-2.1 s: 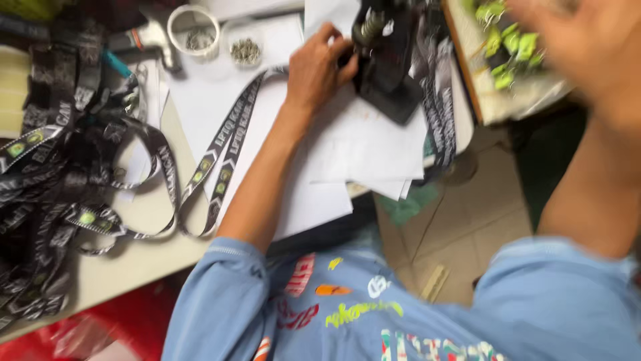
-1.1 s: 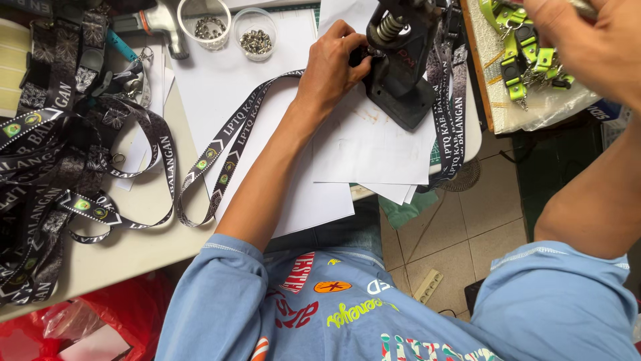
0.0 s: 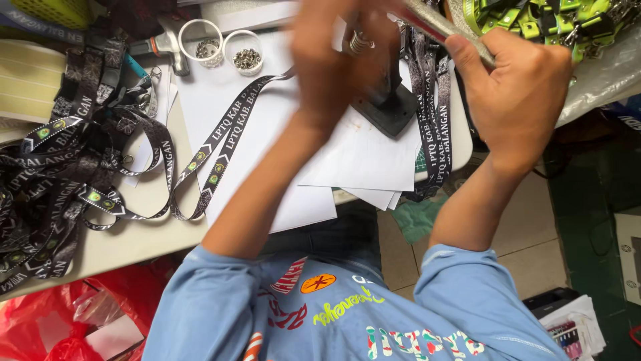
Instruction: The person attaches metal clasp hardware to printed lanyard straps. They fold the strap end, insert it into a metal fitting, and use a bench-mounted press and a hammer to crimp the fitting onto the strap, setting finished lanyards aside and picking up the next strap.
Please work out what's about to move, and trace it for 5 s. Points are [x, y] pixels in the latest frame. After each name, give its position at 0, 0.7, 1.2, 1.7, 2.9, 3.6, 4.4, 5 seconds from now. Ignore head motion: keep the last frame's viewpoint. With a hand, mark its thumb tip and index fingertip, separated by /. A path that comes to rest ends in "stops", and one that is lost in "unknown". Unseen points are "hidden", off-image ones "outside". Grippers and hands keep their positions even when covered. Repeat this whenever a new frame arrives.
black printed lanyard with clasp: [236, 120] [236, 120] [252, 57] [274, 57] [289, 62] [288, 63] [306, 68] [301, 64]
black hand press with metal lever: [386, 70] outside hidden hidden outside stops
left hand: [391, 19]/outside [510, 6]/outside outside outside outside outside outside outside
right hand: [454, 42]/[492, 73] outside unknown

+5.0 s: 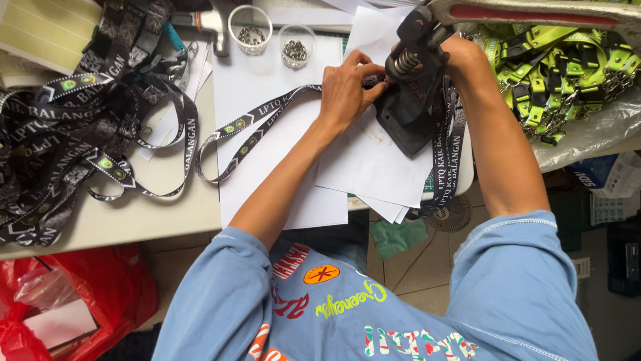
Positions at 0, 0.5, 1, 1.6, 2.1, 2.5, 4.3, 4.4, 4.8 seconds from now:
black printed lanyard with clasp: [272, 112] [274, 109] [262, 123] [262, 120] [267, 118] [267, 118] [227, 194] [221, 225] outside
black hand press with metal lever: [414, 88] [414, 88] [407, 100] [415, 111] [416, 102] [417, 96] hidden [399, 137] [399, 137]
left hand: [386, 85]/[386, 73] [386, 85]/[385, 74] [381, 93]/[378, 81] [380, 92]/[378, 81] [406, 84]/[399, 36] [567, 241]/[534, 178] [329, 96]/[331, 88] [319, 127]/[320, 118] [402, 356]/[399, 335]
right hand: [406, 47]/[403, 51] [439, 37]/[438, 41] [571, 75]/[567, 80] [482, 101]/[508, 113] [495, 94]/[489, 118] [487, 136]/[475, 142] unknown

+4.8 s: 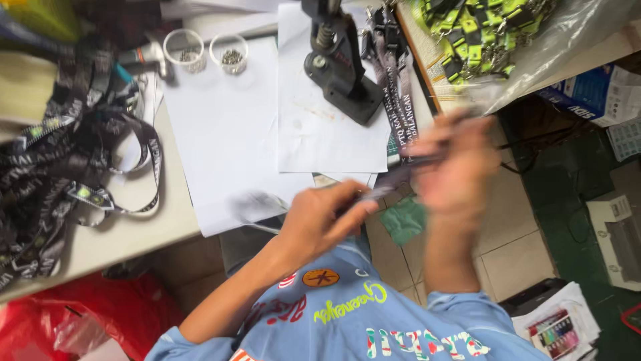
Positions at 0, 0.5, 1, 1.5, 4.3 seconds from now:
black printed lanyard with clasp: [386, 183] [396, 127] [334, 120] [334, 120] hidden
left hand: [372, 205]/[369, 195] [404, 198]/[402, 186] [248, 199]/[250, 190] [188, 170]/[180, 168] [79, 213]/[91, 156]
right hand: [486, 111]/[454, 112] outside [463, 3]/[450, 13] [186, 30]/[186, 26] [206, 74]/[195, 46]

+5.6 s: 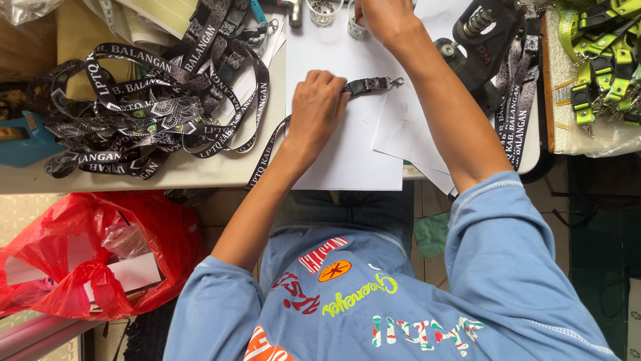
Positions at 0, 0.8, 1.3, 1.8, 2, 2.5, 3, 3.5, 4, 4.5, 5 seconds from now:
black printed lanyard with clasp: [280, 128] [296, 120] [297, 121] [297, 121] [298, 121] [296, 121] [298, 121] [324, 122] [321, 131] [314, 139] [319, 137]
left hand: [346, 95]/[342, 84] [367, 84]/[365, 76] [369, 84]/[367, 77] [371, 84]/[367, 77] [371, 84]/[368, 77] [373, 85]/[369, 78] [369, 81]/[368, 80] [350, 96]/[347, 92] [349, 97]/[347, 91] [343, 101]/[343, 89] [345, 95]/[341, 89]

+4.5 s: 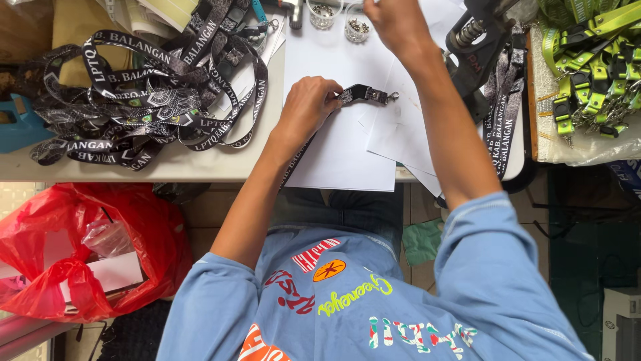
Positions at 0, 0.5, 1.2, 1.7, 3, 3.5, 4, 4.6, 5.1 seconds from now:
black printed lanyard with clasp: [309, 140] [313, 139] [306, 145] [308, 146] [304, 146] [309, 147] [300, 96] [243, 95] [237, 94]
left hand: [338, 103]/[339, 92] [340, 98]/[337, 92] [337, 95]/[336, 86] [338, 97]/[337, 88] [340, 95]/[338, 87] [342, 99]/[339, 93] [296, 110]/[295, 91] [163, 94]/[162, 56] [219, 120]/[217, 94]
right hand: [367, 1]/[371, 9] [388, 47]/[382, 50] [348, 99]/[346, 93] [345, 97]/[342, 81] [348, 96]/[350, 86] [348, 97]/[351, 93] [382, 41]/[386, 33] [337, 65]/[343, 53] [324, 24]/[329, 20]

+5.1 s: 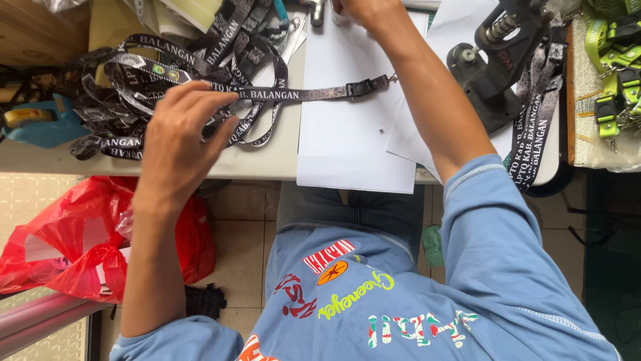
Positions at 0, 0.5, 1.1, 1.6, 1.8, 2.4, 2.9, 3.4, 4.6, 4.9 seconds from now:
black printed lanyard with clasp: [255, 94] [270, 94] [279, 93] [278, 93] [276, 93] [248, 92] [248, 93] [256, 93] [262, 96] [265, 97]
left hand: [237, 120]/[235, 94] [363, 87]/[360, 75] [373, 94]/[371, 86] [372, 94]/[370, 86] [374, 92]/[371, 87] [318, 63]/[315, 56] [322, 72]/[319, 68] [337, 97]/[335, 87] [340, 96]/[338, 89] [340, 96]/[338, 91]
right hand: [347, 19]/[352, 15] [379, 16]/[378, 14] [382, 93]/[383, 87] [378, 90]/[381, 81] [378, 89]/[381, 81] [361, 1]/outside unknown

